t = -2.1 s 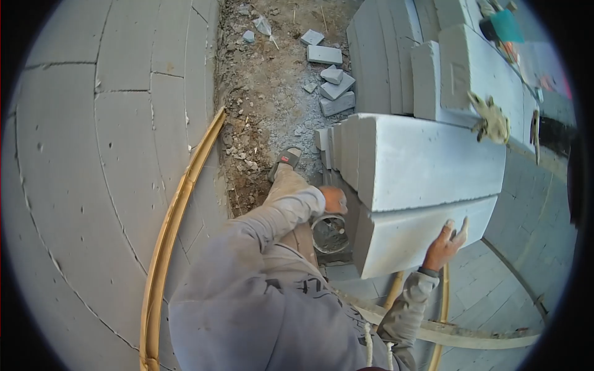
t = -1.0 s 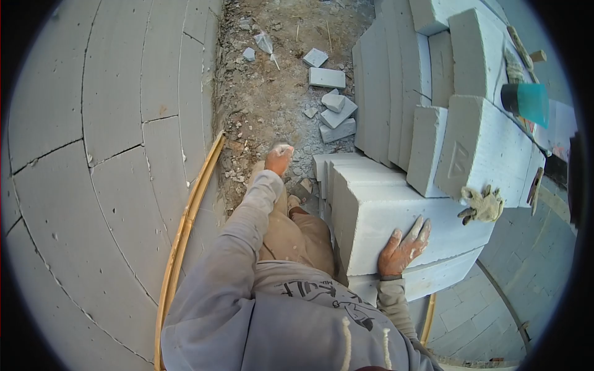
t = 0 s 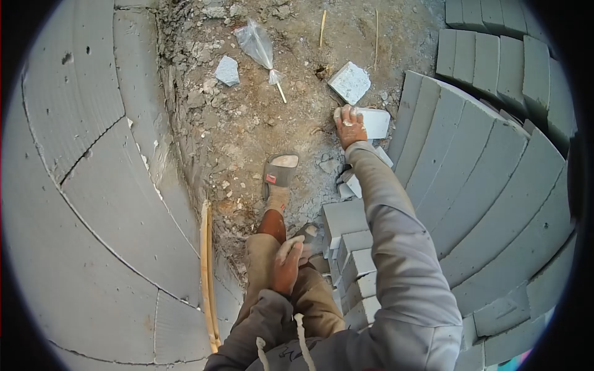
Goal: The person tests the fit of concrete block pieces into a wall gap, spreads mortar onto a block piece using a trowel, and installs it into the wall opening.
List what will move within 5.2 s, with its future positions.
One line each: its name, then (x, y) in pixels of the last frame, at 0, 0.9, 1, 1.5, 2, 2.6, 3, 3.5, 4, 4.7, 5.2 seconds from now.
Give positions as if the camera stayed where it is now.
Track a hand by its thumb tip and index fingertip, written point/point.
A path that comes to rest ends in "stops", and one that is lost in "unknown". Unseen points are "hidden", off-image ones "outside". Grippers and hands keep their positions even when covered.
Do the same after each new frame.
small white concrete block piece: (366, 122) outside outside outside outside outside outside outside outside stops
right hand: (342, 124)/(338, 108) outside outside outside outside outside outside outside outside outside outside

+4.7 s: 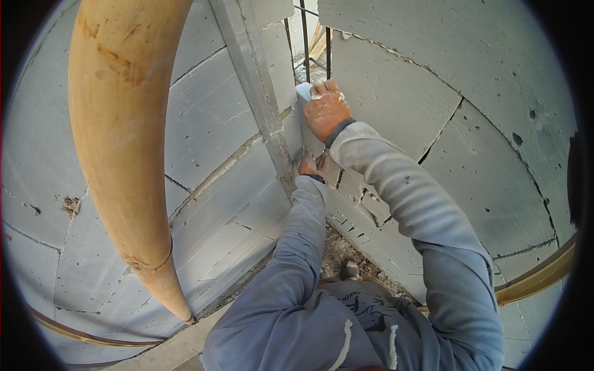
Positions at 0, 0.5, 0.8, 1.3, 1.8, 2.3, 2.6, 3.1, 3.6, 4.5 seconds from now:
small white concrete block piece: (309, 125) (308, 121) (307, 125) (308, 127) (304, 119) (298, 117) (295, 121) (293, 119) (298, 118) (325, 217)
left hand: (308, 146)/(316, 147) (307, 147)/(309, 144) (304, 147)/(308, 143) (315, 143)/(308, 147) (312, 143)/(303, 144) (316, 150)/(307, 146) (312, 147)/(304, 144) (317, 153)/(301, 146) (306, 150)/(315, 147) (305, 200)/(326, 196)
right hand: (312, 111)/(311, 108) (314, 105)/(318, 108) (309, 107)/(312, 110) (305, 103)/(303, 102) (300, 103)/(303, 103) (305, 122)/(316, 103) (300, 111)/(314, 97) (299, 109)/(308, 98) (302, 122)/(314, 112) (343, 253)/(347, 232)

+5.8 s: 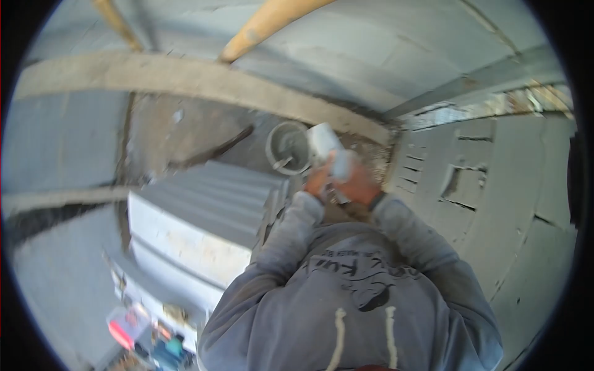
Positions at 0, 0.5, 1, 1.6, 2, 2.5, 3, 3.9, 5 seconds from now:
small white concrete block piece: (329, 152) (294, 140) (299, 151) (281, 175) (285, 188) (291, 187) (290, 185) (280, 184) (235, 172)
mortar-covered trowel: (285, 160) (285, 160) (285, 160) (285, 160) (285, 157) (290, 143) (285, 150) (280, 164) (253, 135)
left hand: (329, 153)/(335, 159) (285, 134)/(304, 133) (267, 149)/(296, 142) (268, 172)/(280, 169) (276, 184)/(283, 186) (280, 183)/(291, 183) (279, 181)/(291, 182) (267, 182)/(279, 179) (208, 155)/(220, 147)
right hand: (331, 179)/(343, 160) (293, 172)/(313, 146) (317, 152)/(309, 154) (304, 159)/(307, 165) (278, 162)/(283, 167) (300, 147)/(301, 136) (295, 148)/(295, 145) (292, 157)/(289, 153) (289, 117)/(278, 104)

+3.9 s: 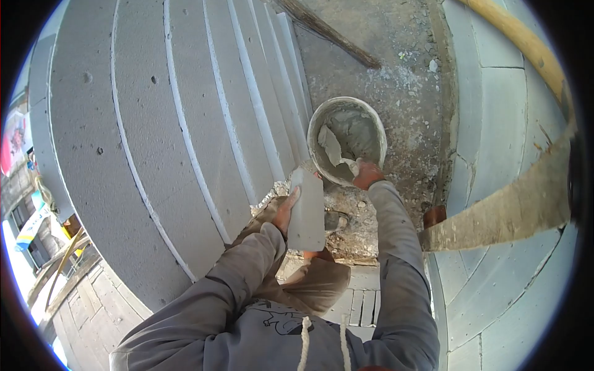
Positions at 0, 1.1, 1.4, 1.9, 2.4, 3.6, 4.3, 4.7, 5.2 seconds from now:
small white concrete block piece: (306, 210) outside (288, 367) outside (262, 355) outside outside outside outside
mortar-covered trowel: (337, 154) outside outside outside outside hidden outside hidden outside
left hand: (299, 187)/(314, 193) outside (254, 367)/outside unknown
right hand: (357, 177)/(360, 162) outside outside outside outside unknown

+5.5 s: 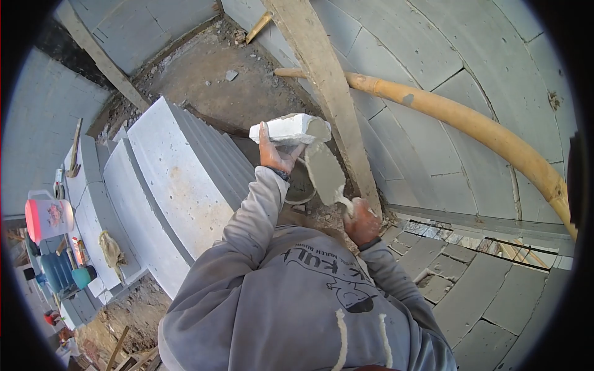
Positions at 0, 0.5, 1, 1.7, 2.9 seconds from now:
small white concrete block piece: (291, 130) (280, 129) (292, 150) (308, 165) (290, 167)
mortar-covered trowel: (329, 179) (322, 166) (353, 161) (332, 158) (309, 137)
left hand: (260, 123)/(279, 118) (266, 120)/(275, 122) (274, 131)/(290, 130) (311, 150)/(310, 141) (275, 140)/(287, 137)
right hand: (345, 214)/(353, 200) (331, 207)/(339, 200) (360, 206)/(363, 198) (345, 195)/(352, 187) (336, 169)/(339, 158)

